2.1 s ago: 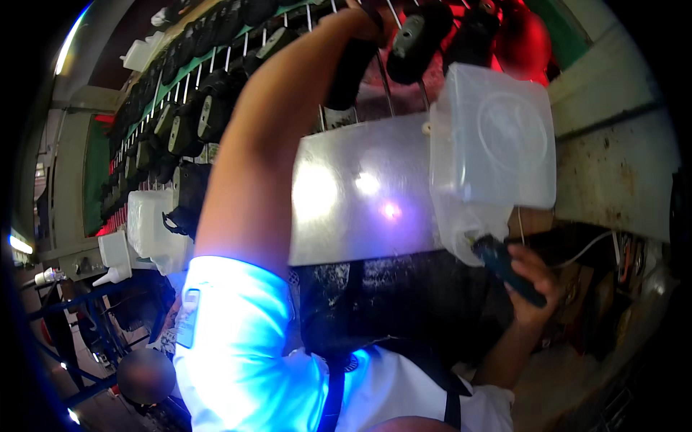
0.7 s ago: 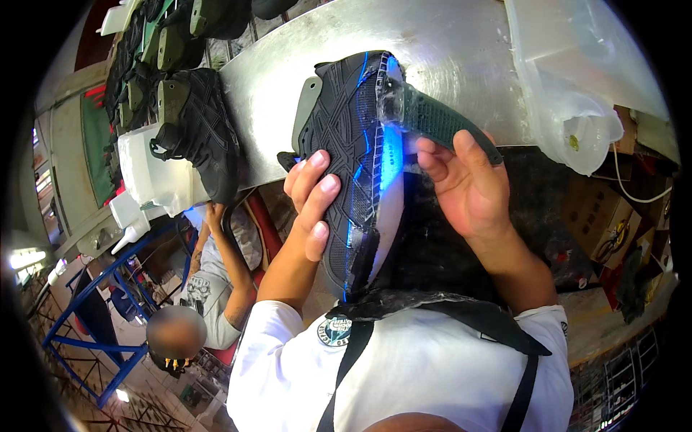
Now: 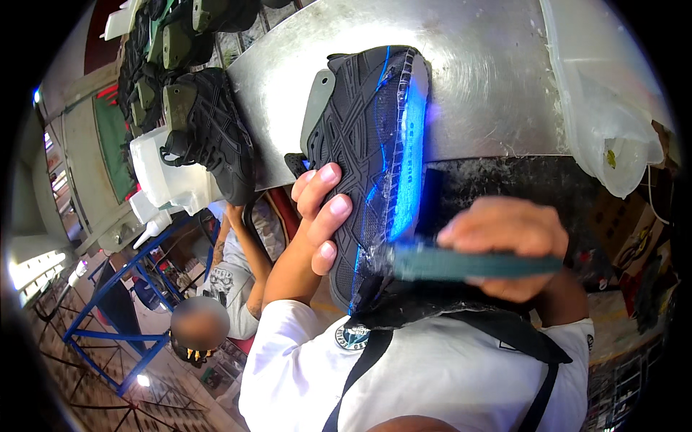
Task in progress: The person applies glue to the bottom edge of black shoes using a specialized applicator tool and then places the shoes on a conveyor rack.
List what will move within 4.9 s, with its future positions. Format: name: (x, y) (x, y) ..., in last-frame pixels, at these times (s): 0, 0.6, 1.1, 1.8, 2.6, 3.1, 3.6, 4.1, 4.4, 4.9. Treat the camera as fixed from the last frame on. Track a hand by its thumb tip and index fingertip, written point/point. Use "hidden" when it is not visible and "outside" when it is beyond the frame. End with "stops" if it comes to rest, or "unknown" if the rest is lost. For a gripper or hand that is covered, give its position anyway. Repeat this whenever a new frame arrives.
dark green glue brush: (467, 265) (497, 118) (499, 156) (496, 256) (490, 360) (533, 330) (516, 417) hidden hidden (582, 233)
black shoe on a last: (368, 173) (366, 171) (367, 169) (372, 178) (387, 211) (402, 222) (421, 217) (495, 129) (506, 80) (376, 29)
left hand: (386, 215)/(317, 248) (388, 209)/(332, 252) (394, 215)/(337, 251) (394, 204)/(360, 254) (392, 217)/(376, 230) (410, 194)/(388, 198) (416, 183)/(413, 158) (448, 185)/outside (444, 166)/outside (383, 219)/outside
right hand: (467, 265)/(465, 231) (483, 135)/(479, 98) (487, 165)/(489, 137) (483, 261)/(487, 230) (486, 356)/(502, 337) (527, 333)/(548, 318) (509, 412)/(537, 399) unknown

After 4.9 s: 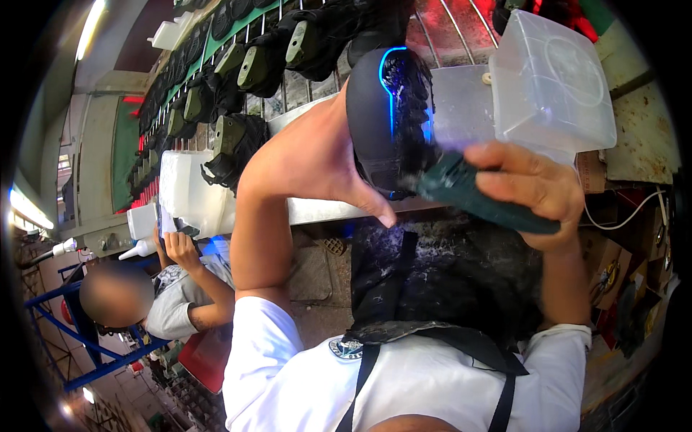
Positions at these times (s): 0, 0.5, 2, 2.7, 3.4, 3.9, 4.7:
dark green glue brush: (481, 194) (528, 110) (474, 161) (489, 114) (585, 195) (564, 193) (525, 252)
black shoe on a last: (389, 119) (394, 124) (380, 138) (380, 105) (352, 121) (343, 117) (408, 201)
left hand: (380, 221)/(404, 87) (370, 184)/(401, 98) (386, 138)/(378, 43) (384, 161)/(357, 46) (376, 193)/(340, 121) (363, 183)/(305, 103) (380, 204)/(391, 117)
right hand: (482, 206)/(476, 178) (529, 124)/(501, 77) (477, 169)/(466, 143) (488, 123)/(473, 99) (593, 188)/(594, 176) (568, 196)/(565, 188) (538, 272)/(531, 234)

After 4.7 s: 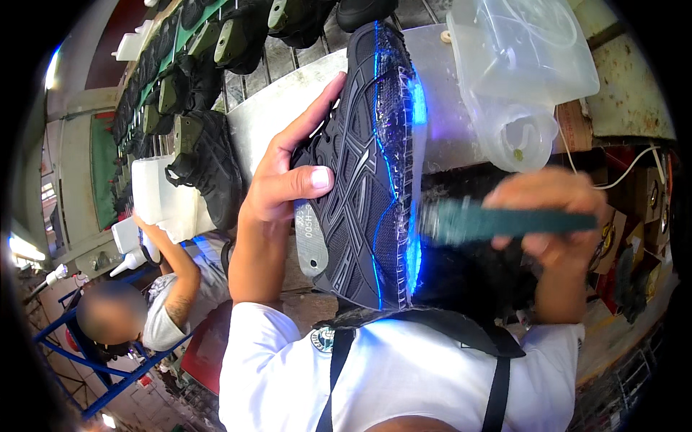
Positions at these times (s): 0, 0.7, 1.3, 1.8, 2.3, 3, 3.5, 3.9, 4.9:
dark green glue brush: (506, 221) (492, 238) (503, 217) (495, 236) (501, 253) (569, 210) (580, 178) (575, 190) (508, 110)
black shoe on a last: (365, 173) (365, 171) (361, 163) (361, 178) (351, 183) (348, 169) (331, 188) (340, 191) (327, 228)
left hand: (327, 179)/(341, 86) (331, 176)/(344, 75) (333, 161)/(334, 67) (338, 159)/(342, 67) (314, 129)/(332, 78) (288, 143)/(323, 135) (310, 202)/(374, 214) (329, 214)/(391, 225) (293, 214)/(347, 210)
right hand: (525, 244)/(512, 198) (493, 260)/(494, 215) (498, 242)/(500, 200) (500, 264)/(492, 217) (507, 270)/(499, 231) (557, 249)/(542, 204) (522, 182)/(490, 139) (550, 206)/(524, 179) (511, 127)/(501, 114)

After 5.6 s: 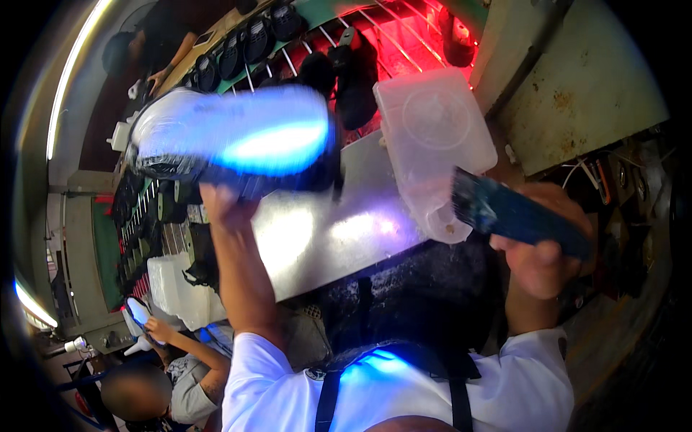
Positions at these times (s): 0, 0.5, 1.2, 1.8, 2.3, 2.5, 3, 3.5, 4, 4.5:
dark green glue brush: (519, 216) (560, 212) (550, 207) (513, 245) (428, 248) (403, 250) (464, 209) (472, 205) (397, 260) (382, 305)
black shoe on a last: (238, 140) (412, 41) (412, 62) (397, 52) hidden hidden hidden hidden hidden hidden
black shoe on a last: hidden hidden hidden (283, 102) (248, 208) (272, 222) (264, 217) (289, 255) (324, 275) (326, 274)
left hand: (238, 187)/(228, 134) (386, 21)/(412, 15) (394, 41)/(431, 40) (285, 86)/(270, 70) (241, 189)/(193, 133) (291, 227)/(240, 171) (303, 246)/(266, 202) (278, 251)/(266, 212) (323, 299)/(311, 289) (330, 298)/(317, 296)
right hand: (542, 253)/(510, 206) (578, 236)/(552, 219) (563, 223)/(543, 214) (529, 255)/(512, 240) (426, 249)/(429, 234) (400, 258)/(403, 249) (459, 208)/(468, 195) (476, 197)/(473, 196) (422, 252)/(408, 246) (390, 303)/(375, 284)

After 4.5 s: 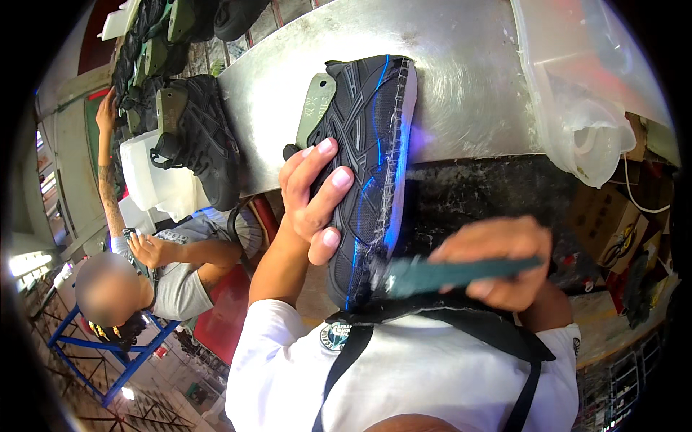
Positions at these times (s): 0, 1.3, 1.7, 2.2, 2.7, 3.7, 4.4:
dark green glue brush: (456, 273) (494, 133) (483, 195) (483, 244) (485, 289) (488, 341) (537, 352)
black shoe on a last: (362, 178) (364, 162) (364, 163) (368, 169) (369, 181) (386, 202) (403, 194)
left hand: (360, 217)/(342, 223) (353, 217)/(351, 233) (361, 206)/(351, 233) (364, 206)/(368, 223) (367, 205)/(379, 217) (371, 151)/(357, 110) (379, 152)/(386, 106)
right hand: (468, 270)/(456, 230) (474, 144)/(482, 117) (467, 216)/(470, 185) (467, 254)/(476, 225) (461, 295)/(486, 262) (482, 330)/(501, 309) (520, 345)/(541, 329)

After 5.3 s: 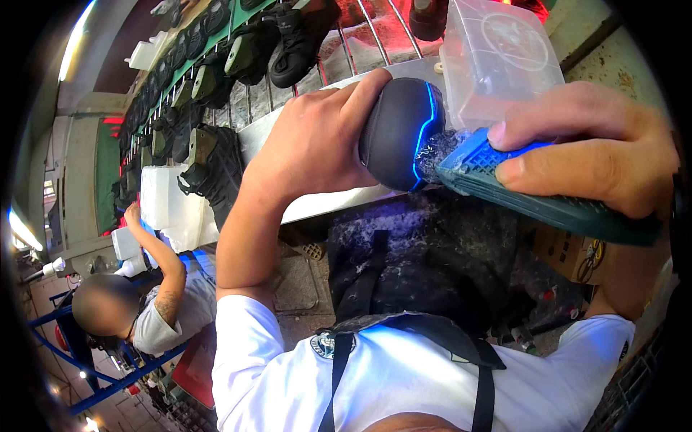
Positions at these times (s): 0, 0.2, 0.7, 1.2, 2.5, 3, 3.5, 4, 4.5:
dark green glue brush: (541, 189) (539, 176) (426, 167) (455, 86) (418, 152) (410, 138) (421, 97) (429, 104) (411, 137)
black shoe on a last: (402, 132) (401, 118) (351, 105) (349, 113) (336, 126) (328, 125) (334, 113) (337, 114) (333, 139)
left hand: (382, 163)/(390, 73) (374, 154)/(386, 72) (338, 172)/(351, 102) (329, 171)/(351, 92) (341, 150)/(342, 63) (351, 146)/(338, 64) (341, 149)/(327, 76) (344, 159)/(327, 77) (334, 142)/(329, 69)
right hand: (539, 203)/(522, 181) (539, 198)/(523, 162) (438, 176)/(419, 151) (484, 97)/(439, 47) (427, 158)/(412, 134) (410, 142)/(406, 114) (415, 105)/(404, 85) (428, 117)/(417, 91) (411, 141)/(404, 112)

